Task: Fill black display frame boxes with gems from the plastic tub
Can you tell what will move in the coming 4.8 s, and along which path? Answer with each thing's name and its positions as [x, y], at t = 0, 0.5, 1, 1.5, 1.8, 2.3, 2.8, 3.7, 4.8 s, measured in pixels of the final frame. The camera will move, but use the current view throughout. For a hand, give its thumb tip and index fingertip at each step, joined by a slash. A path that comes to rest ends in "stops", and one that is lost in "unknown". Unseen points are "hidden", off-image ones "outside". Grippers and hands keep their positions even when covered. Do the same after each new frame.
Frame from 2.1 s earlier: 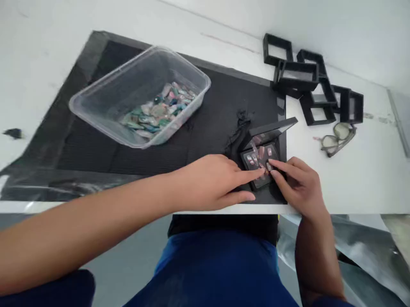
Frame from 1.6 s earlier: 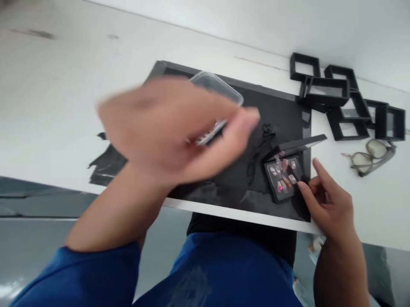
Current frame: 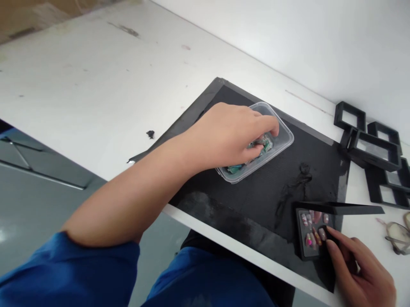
small shiny gem: hidden hidden hidden hidden [280, 141] [288, 146] [285, 148] [294, 133] outside
left hand: [256, 144]/[268, 137] [267, 147]/[283, 134] [268, 144]/[294, 122] [277, 143]/[308, 120] [273, 143]/[307, 121] [284, 150]/[316, 131] [281, 147]/[311, 144] [293, 132]/[307, 127] unknown
right hand: [327, 246]/[326, 231] [327, 247]/[326, 230] [326, 246]/[326, 230] [326, 246]/[325, 229] [327, 245]/[325, 229] [326, 244]/[325, 229] [326, 245]/[324, 229] [326, 242]/[325, 227] outside

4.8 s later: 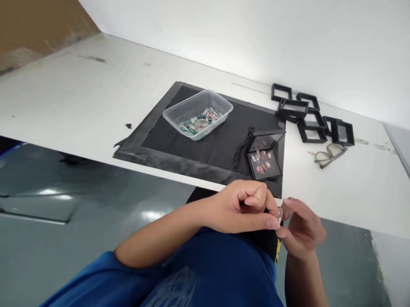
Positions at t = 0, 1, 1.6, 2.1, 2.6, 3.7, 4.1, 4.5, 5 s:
black hinged display frame box: [263, 159] [263, 159] [264, 161] [264, 160] [265, 158] [270, 167] [269, 170] [268, 173] [265, 174]
small shiny gem: [280, 215] [287, 229] [272, 157] [271, 157] hidden hidden hidden hidden hidden
left hand: [282, 226]/[247, 205] [293, 243]/[266, 221] [252, 160]/[249, 153] [254, 159]/[257, 153] [258, 156]/[253, 135] [265, 174]/[267, 161] [264, 185]/[269, 172] [264, 190]/[271, 171] [260, 189]/[269, 173]
right hand: [272, 224]/[280, 201] [288, 232]/[283, 212] [273, 166]/[273, 158] [272, 163]/[276, 157] unknown

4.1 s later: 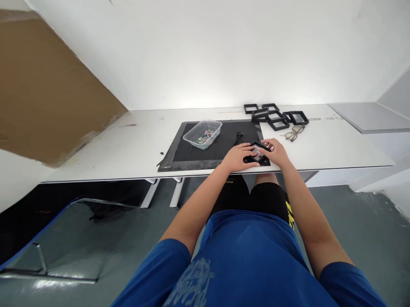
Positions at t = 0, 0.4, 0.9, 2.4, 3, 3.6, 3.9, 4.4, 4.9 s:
black hinged display frame box: [258, 153] [257, 156] [255, 157] hidden [130, 141] stops
black hinged display frame box: [278, 125] [278, 125] [278, 125] [278, 125] [278, 125] [273, 126] [263, 133] [261, 132] [269, 133]

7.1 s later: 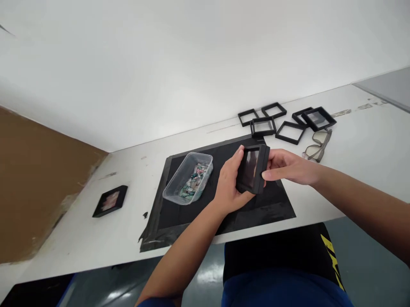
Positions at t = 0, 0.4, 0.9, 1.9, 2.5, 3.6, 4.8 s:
black hinged display frame box: [252, 169] [254, 178] [249, 172] [253, 182] [251, 180] [245, 171] [238, 169]
left hand: [262, 194]/[242, 151] [265, 215]/[246, 159] [263, 195]/[242, 153] [270, 207]/[255, 162] [270, 203]/[251, 163] [258, 196]/[247, 150] [256, 201]/[242, 161]
right hand: [261, 177]/[256, 177] [254, 182]/[254, 184] [254, 181]/[256, 187] [251, 179]/[261, 180] [251, 177]/[255, 184] [252, 167]/[257, 174] [253, 186]/[244, 182]

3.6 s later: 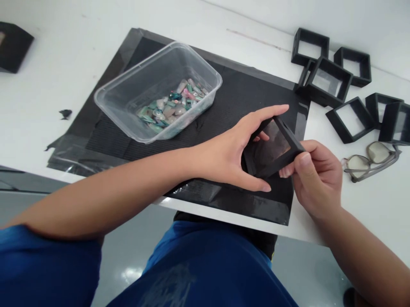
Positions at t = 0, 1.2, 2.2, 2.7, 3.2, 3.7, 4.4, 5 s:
black hinged display frame box: [272, 149] [261, 138] [284, 170] [270, 174] [267, 137] [281, 171] [275, 193] [274, 155]
left hand: [269, 200]/[297, 113] [274, 223]/[275, 127] [275, 218]/[307, 130] [265, 163]/[268, 173] [273, 138]/[258, 138] [282, 131]/[275, 150] [271, 193]/[266, 180] [265, 169]/[246, 178]
right hand: [298, 155]/[289, 167] [265, 174]/[259, 165] [303, 170]/[298, 176] [295, 168]/[288, 163] [313, 153]/[286, 138] [307, 179]/[279, 179] [282, 190]/[290, 205] [283, 171]/[279, 182]

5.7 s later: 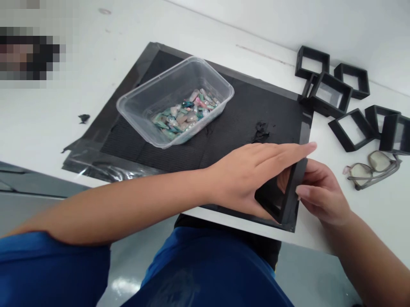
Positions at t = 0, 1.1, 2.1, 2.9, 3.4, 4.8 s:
black hinged display frame box: [283, 188] [284, 175] [278, 157] [275, 154] [289, 158] [291, 158]
clear plastic tub of gems: [176, 102] [176, 102] [176, 102] [203, 128] [209, 147] [209, 147]
left hand: [285, 221]/[323, 156] [292, 222]/[293, 142] [272, 174]/[282, 112] [199, 160]/[216, 153] [211, 152]/[214, 145] [256, 86]/[192, 138]
right hand: [293, 189]/[288, 189] [310, 171]/[304, 177] [283, 163]/[280, 141] [286, 152]/[284, 141] [298, 151]/[294, 144] [295, 152]/[294, 146]

